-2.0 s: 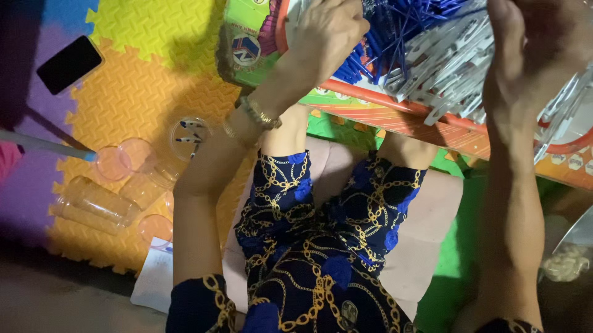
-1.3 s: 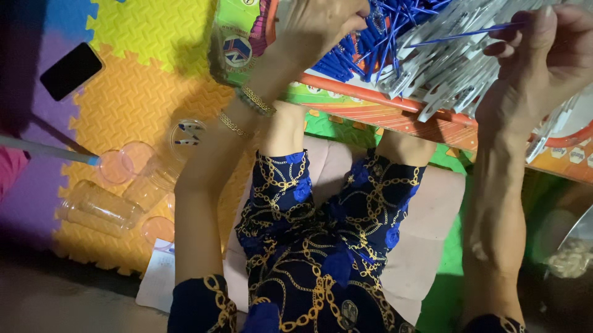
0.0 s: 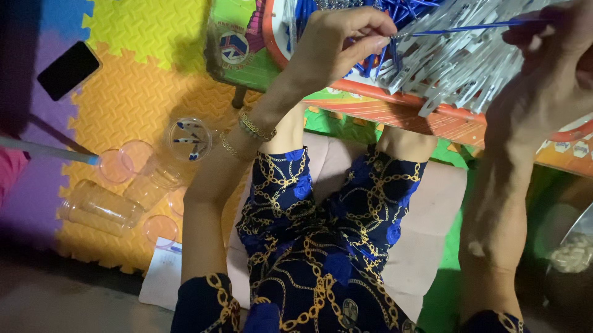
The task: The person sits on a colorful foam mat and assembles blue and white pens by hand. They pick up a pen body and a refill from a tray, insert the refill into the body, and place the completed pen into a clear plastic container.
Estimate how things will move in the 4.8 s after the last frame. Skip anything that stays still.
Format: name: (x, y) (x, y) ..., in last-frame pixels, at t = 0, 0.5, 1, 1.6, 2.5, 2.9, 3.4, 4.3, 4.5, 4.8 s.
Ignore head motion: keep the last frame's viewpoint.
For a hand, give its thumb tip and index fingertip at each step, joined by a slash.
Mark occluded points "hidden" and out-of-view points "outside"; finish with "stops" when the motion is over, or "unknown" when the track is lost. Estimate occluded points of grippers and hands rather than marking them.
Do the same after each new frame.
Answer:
thin blue ink refill: (482, 27) (480, 28) (426, 65) (226, 50) (276, 36) (317, 58) hidden hidden hidden hidden
small metal spring: (401, 36) (404, 39) (390, 85) hidden hidden hidden hidden hidden hidden hidden
clear pen barrel with white clip: hidden hidden hidden (285, 27) (321, 94) (328, 97) (306, 109) (334, 104) (337, 108) (332, 112)
blue pen plunger tube: hidden hidden hidden hidden hidden hidden hidden (376, 86) (374, 97) (366, 113)
left hand: (387, 39)/(391, 33) (390, 43)/(394, 38) (385, 94)/(390, 84) (260, 94)/(262, 86) (293, 56)/(297, 45) (330, 101)/(336, 73) (313, 116)/(313, 92) (329, 110)/(345, 88) (343, 118)/(352, 89) (360, 119)/(359, 103)
right hand: (578, 7)/(544, 22) (570, 10)/(536, 26) (478, 24)/(482, 32) (281, 37)/(293, 27) (336, 127)/(335, 113) (334, 129)/(336, 114) (365, 64)/(367, 70) (396, 88)/(391, 77) (398, 99)/(391, 91) (386, 118)/(384, 107)

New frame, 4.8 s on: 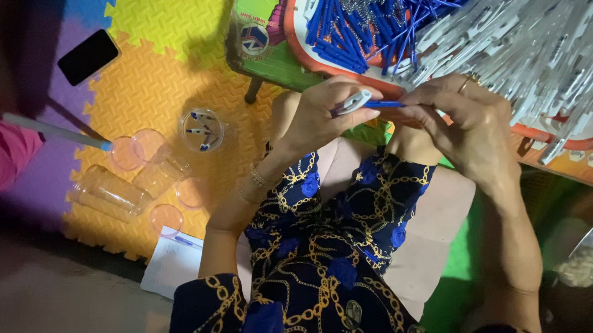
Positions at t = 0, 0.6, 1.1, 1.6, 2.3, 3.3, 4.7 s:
clear pen barrel with white clip: (348, 105) (347, 102) (373, 118) (383, 129) (390, 120) (401, 118) (392, 115)
blue pen plunger tube: (385, 105) (389, 105) (435, 106) (437, 123) (441, 116) (446, 111) (448, 105)
left hand: (376, 112)/(377, 96) (379, 108)/(381, 97) (392, 127)/(402, 100) (397, 144)/(405, 118) (399, 136)/(404, 110) (398, 129)/(418, 104) (393, 125)/(403, 105)
right hand: (404, 111)/(402, 99) (409, 115)/(419, 101) (472, 100)/(474, 97) (463, 124)/(471, 117) (460, 111)/(467, 107) (467, 102)/(467, 109) (469, 97)/(476, 93)

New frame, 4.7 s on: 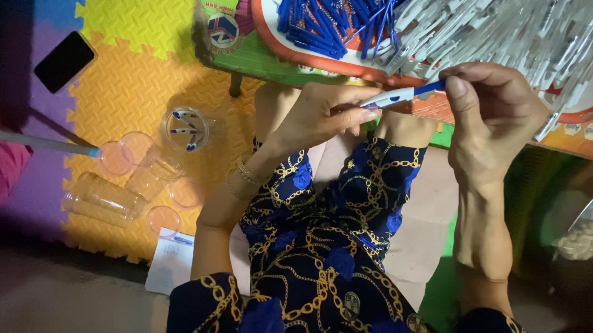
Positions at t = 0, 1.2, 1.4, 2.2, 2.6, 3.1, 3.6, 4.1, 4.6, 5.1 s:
clear pen barrel with white clip: (372, 103) (377, 105) (374, 104) (375, 112) (374, 113) (371, 112) (399, 106) (416, 110) (411, 107) (416, 114)
blue pen plunger tube: (430, 88) (454, 93) (449, 95) (439, 106) (434, 108) (429, 106) (448, 100) (464, 103) (460, 104) (426, 110)
left hand: (374, 114)/(384, 90) (379, 114)/(393, 97) (375, 114)/(387, 92) (375, 123)/(388, 105) (375, 121)/(387, 106) (371, 123)/(383, 107) (401, 115)/(422, 92) (414, 119)/(433, 100) (407, 119)/(422, 97) (411, 125)/(420, 110)
right hand: (452, 77)/(459, 73) (505, 79)/(495, 76) (497, 78)/(490, 86) (471, 93)/(477, 103) (466, 95)/(473, 106) (456, 94)/(462, 97) (463, 94)/(467, 96) (473, 102)/(471, 102) (481, 97)/(471, 102) (472, 108)/(461, 108)

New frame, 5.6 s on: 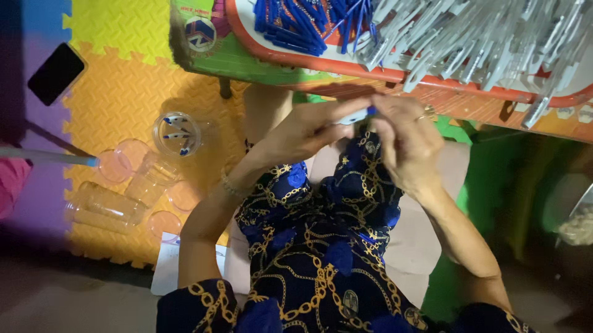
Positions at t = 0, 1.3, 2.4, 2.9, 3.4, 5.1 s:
clear pen barrel with white clip: (347, 118) (292, 129) (170, 136) hidden hidden hidden
blue pen plunger tube: (372, 111) (299, 122) hidden hidden hidden hidden
thin blue ink refill: hidden hidden hidden outside outside (370, 5)
left hand: (350, 130)/(369, 98) (298, 141)/(302, 124) (161, 130)/(153, 121) (295, 25)/(299, 8) (310, 1)/(305, 4) outside
right hand: (374, 117)/(373, 98) (304, 138)/(299, 115) (323, 44)/(345, 26) outside outside (380, 15)/outside

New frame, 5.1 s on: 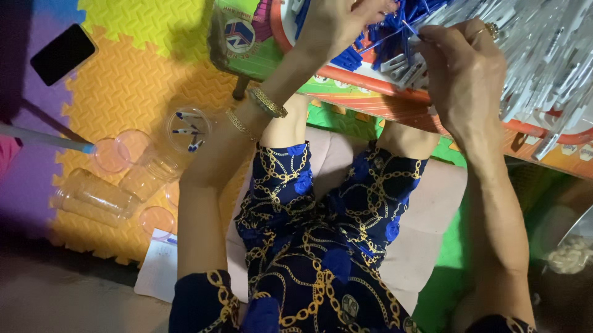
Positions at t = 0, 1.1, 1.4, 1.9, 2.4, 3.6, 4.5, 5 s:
thin blue ink refill: (412, 30) (419, 34) (435, 44) (370, 89) (410, 57) hidden hidden hidden
clear pen barrel with white clip: hidden hidden hidden hidden (423, 61) (449, 35) (314, 62) (386, 49)
left hand: (390, 0)/outside (404, 22)/outside (423, 17)/(433, 2) (407, 43)/(405, 29) (407, 73)/(409, 54) unknown
right hand: (420, 41)/(424, 27) (417, 47)/(432, 40) (444, 62)/(446, 60) (424, 66)/(422, 53) (458, 48)/(433, 35) (442, 52)/(424, 37) (359, 53)/(350, 38) (444, 59)/(442, 53)

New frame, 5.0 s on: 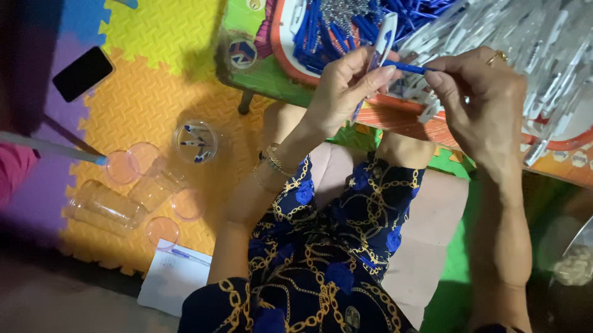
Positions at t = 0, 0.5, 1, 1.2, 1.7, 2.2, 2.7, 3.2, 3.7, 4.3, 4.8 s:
clear pen barrel with white clip: (375, 63) (411, 70) (413, 72) (404, 68) (403, 77) (424, 95) (412, 98) (408, 101) (399, 102) (398, 103) (394, 99)
blue pen plunger tube: (412, 68) (462, 79) (466, 76) (458, 76) (459, 90) (517, 74) (503, 79) (481, 90) (463, 95) (459, 96) (491, 86)
left hand: (388, 73)/(397, 58) (426, 76)/(432, 76) (429, 81)/(424, 91) (419, 75)/(428, 71) (432, 91)/(430, 91) (425, 103)/(441, 86) (414, 111)/(433, 79) (411, 111)/(428, 83) (404, 114)/(412, 90) (398, 111)/(410, 91) (392, 104)/(393, 91)
right hand: (429, 71)/(428, 66) (445, 78)/(448, 68) (482, 76)/(464, 66) (469, 77)/(473, 67) (457, 87)/(467, 82) (536, 71)/(556, 59) (516, 78)/(532, 62) (488, 88)/(507, 75) (476, 90)/(492, 86) (473, 93)/(479, 88) (512, 82)/(518, 78)

